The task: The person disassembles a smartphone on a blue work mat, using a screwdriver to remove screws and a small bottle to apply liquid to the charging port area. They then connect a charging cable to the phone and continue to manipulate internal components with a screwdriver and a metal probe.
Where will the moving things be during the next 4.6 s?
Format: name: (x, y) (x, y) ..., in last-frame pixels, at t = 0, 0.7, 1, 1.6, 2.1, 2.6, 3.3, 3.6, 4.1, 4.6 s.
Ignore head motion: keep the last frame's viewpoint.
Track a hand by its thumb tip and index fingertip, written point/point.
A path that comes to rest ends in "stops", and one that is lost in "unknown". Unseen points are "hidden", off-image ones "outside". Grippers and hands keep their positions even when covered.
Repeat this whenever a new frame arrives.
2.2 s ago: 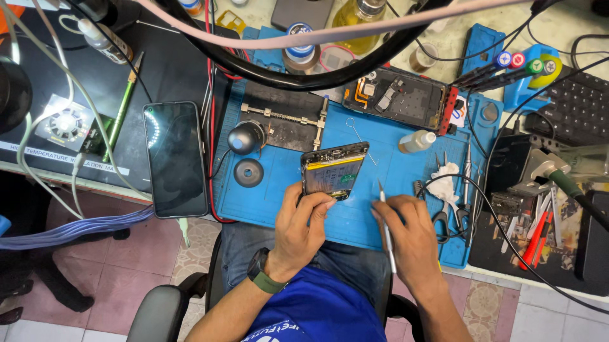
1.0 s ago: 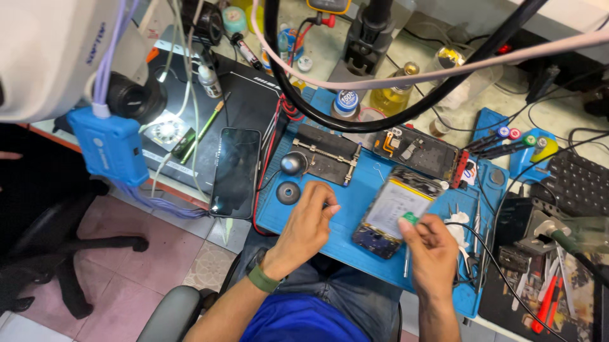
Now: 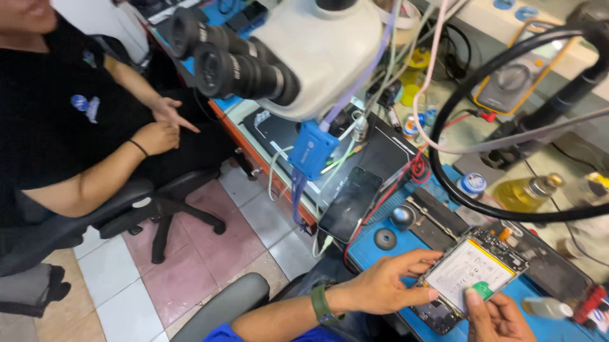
opened smartphone with exposed battery: (469, 277) (430, 246) (436, 251) (444, 242) (443, 243) (448, 248) stops
left hand: (431, 298)/(441, 256) (402, 274)/(405, 233) (408, 280)/(414, 231) (417, 271)/(416, 225) (423, 271)/(420, 224) (422, 277)/(423, 230) (417, 272)/(419, 229) (411, 265)/(421, 231) (417, 277)/(420, 231) (419, 276)/(420, 230)
right hand: (473, 295)/(476, 289) (429, 281)/(439, 252) (443, 274)/(446, 252) outside (445, 293)/(477, 251) (449, 289)/(482, 257) (442, 294)/(444, 279) (442, 293)/(446, 279) (437, 290)/(444, 278) (444, 297)/(448, 282)

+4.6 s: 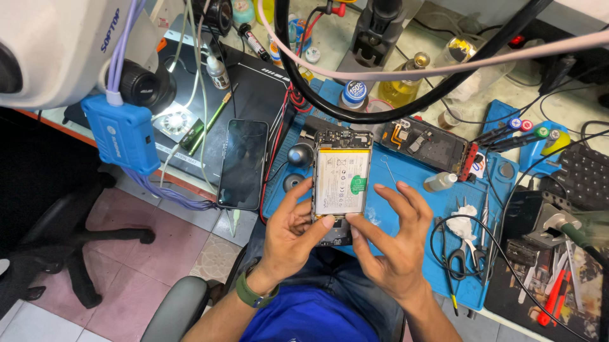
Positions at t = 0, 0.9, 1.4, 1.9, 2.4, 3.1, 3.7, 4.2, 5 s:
opened smartphone with exposed battery: (342, 185) (345, 187) (345, 187) (343, 192) (342, 200) (324, 183) (302, 189) (317, 232) (291, 216)
left hand: (329, 221)/(316, 175) (331, 216)/(316, 168) (337, 219)/(317, 168) (332, 224)/(318, 172) (332, 228)/(323, 179) (316, 208)/(299, 172) (299, 222)/(275, 180) (299, 238)/(309, 190) (279, 208)/(273, 173)
right hand: (356, 229)/(352, 217) (355, 223)/(375, 165) (353, 217)/(374, 166) (348, 225)/(372, 183) (351, 231)/(365, 175) (332, 229)/(329, 214) (312, 222)/(335, 184) (328, 228)/(328, 162) (309, 202)/(310, 193)

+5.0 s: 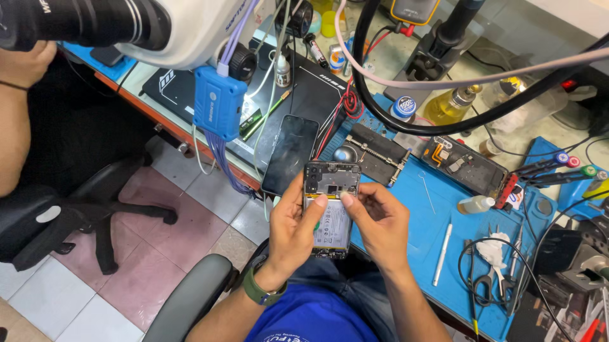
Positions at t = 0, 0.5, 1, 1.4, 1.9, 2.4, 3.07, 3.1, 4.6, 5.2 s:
opened smartphone with exposed battery: (330, 210) (333, 218) (299, 245) (267, 260) (190, 255) (203, 252) (347, 215) (348, 214) (198, 243) (250, 219)
black smartphone: (289, 155) (289, 155) (289, 155) (289, 155) (289, 155) (289, 155) (289, 155) (289, 155) (289, 155) (283, 144)
pale green charging cable: (269, 207) (269, 207) (269, 207) (269, 207) (269, 207) (269, 207) (269, 207) (269, 207) (274, 204) (297, 228)
left hand: (323, 198)/(321, 167) (320, 205)/(315, 167) (294, 238)/(294, 210) (257, 249)/(256, 225) (168, 241)/(166, 226) (180, 243)/(179, 225) (223, 159)/(217, 153) (227, 154)/(219, 147) (198, 255)/(197, 216) (247, 250)/(271, 200)
right hand: (348, 201)/(350, 193) (351, 209)/(354, 205) (312, 231)/(318, 229) (279, 242)/(282, 238) (261, 249)/(264, 217) (233, 244)/(223, 229) (358, 232)/(355, 218) (359, 232)/(356, 219) (268, 202)/(284, 206) (276, 197)/(286, 200)

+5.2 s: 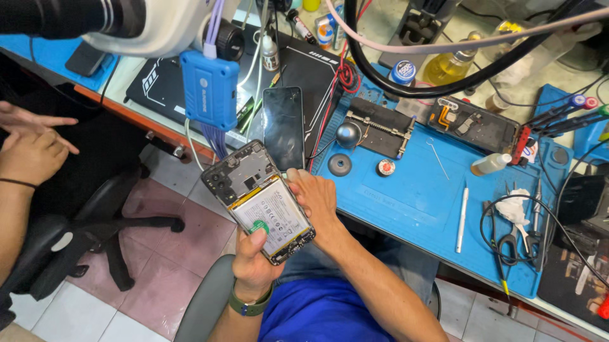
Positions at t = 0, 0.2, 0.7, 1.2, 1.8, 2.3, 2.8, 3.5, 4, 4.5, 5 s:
opened smartphone with exposed battery: (259, 203) (284, 189) (347, 136) (362, 135) (196, 226) (143, 218) (152, 223) (173, 209) (180, 208) (179, 214) (173, 214)
black smartphone: (284, 128) (295, 122) (287, 130) stops
pale green charging cable: (306, 211) (317, 219) (341, 237) (374, 211) (307, 204) (288, 181) (284, 179) (285, 175) (283, 176) stops
pale green charging cable with inline meter: hidden hidden hidden hidden (289, 104) (289, 104) (289, 104) (289, 104) (289, 104) (289, 104) (252, 42)
left hand: (259, 233)/(277, 183) (284, 209)/(300, 167) (323, 122)/(367, 116) (338, 120)/(387, 113) (245, 258)/(217, 204) (169, 240)/(141, 198) (174, 247)/(153, 203) (190, 232)/(172, 192) (200, 232)/(179, 186) (200, 240)/(179, 192) (196, 239)/(171, 192)
right hand: (281, 184)/(291, 186) (289, 200)/(294, 193) (359, 232)/(349, 225) (365, 215)/(370, 216) (306, 215)/(307, 203) (287, 186)/(293, 187) (281, 184)/(290, 184) (277, 180)/(290, 157) (271, 185)/(279, 150) (269, 180)/(277, 149) (248, 42)/(241, 41)

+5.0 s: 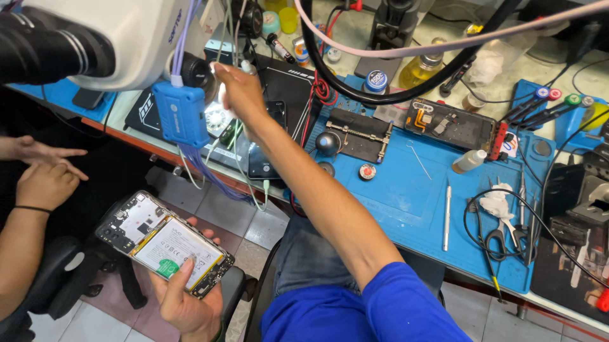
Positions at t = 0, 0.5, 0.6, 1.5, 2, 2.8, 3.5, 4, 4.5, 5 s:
opened smartphone with exposed battery: (166, 244) (196, 241) (205, 237) (238, 215) (390, 130) (379, 135) (380, 139) (384, 142) (380, 140) (378, 140)
pale green charging cable with inline meter: (221, 66) (272, 129) (290, 175) (347, 247) (316, 166) (306, 155) (309, 154) stops
left hand: (190, 264)/(162, 223) (214, 271)/(209, 215) (218, 269)/(215, 207) (254, 230)/(243, 176) (349, 117)/(405, 86) (408, 189)/(381, 118) (410, 196)/(380, 123) (414, 200)/(382, 126) stops
right hand: (216, 68)/(211, 67) (279, 178)/(272, 174) (304, 235)/(291, 228) (459, 333)/(447, 306) (418, 218)/(424, 205) (414, 216)/(397, 221) (413, 218)/(397, 218) (420, 221)/(403, 220) (414, 220)/(400, 220) (414, 220)/(400, 220)

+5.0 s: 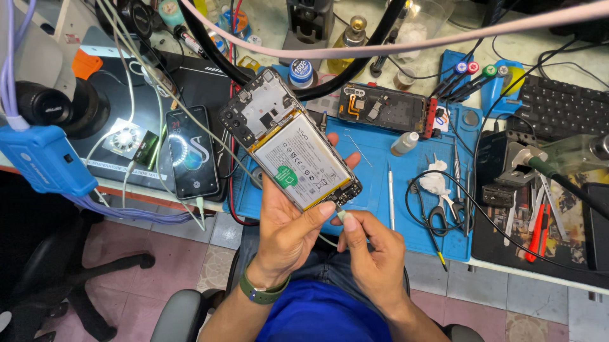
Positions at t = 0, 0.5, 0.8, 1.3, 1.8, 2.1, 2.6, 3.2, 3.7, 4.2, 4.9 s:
opened smartphone with exposed battery: (291, 145) (289, 147) (291, 150) (294, 149) (300, 146) (290, 151) (259, 162) (212, 179) (222, 183) (253, 168) (272, 161)
pale green charging cable with inline meter: (236, 160) (236, 160) (235, 166) (237, 169) (241, 172) (225, 175) (212, 179) (191, 162) (198, 168) (203, 178) (214, 165)
left hand: (331, 205)/(293, 131) (329, 206)/(294, 136) (328, 205)/(296, 136) (332, 207)/(304, 141) (336, 207)/(311, 145) (327, 205)/(301, 139) (292, 217)/(264, 157) (252, 233)/(217, 172) (255, 237)/(222, 171) (282, 224)/(248, 166) (306, 218)/(273, 157)
right hand: (348, 219)/(336, 219) (347, 220)/(337, 225) (343, 220)/(335, 225) (342, 218)/(333, 224) (346, 215)/(337, 222) (338, 209)/(326, 212) (313, 222)/(308, 216) (281, 231)/(278, 237) (287, 237)/(284, 239) (296, 235)/(293, 242) (316, 239)/(315, 242)

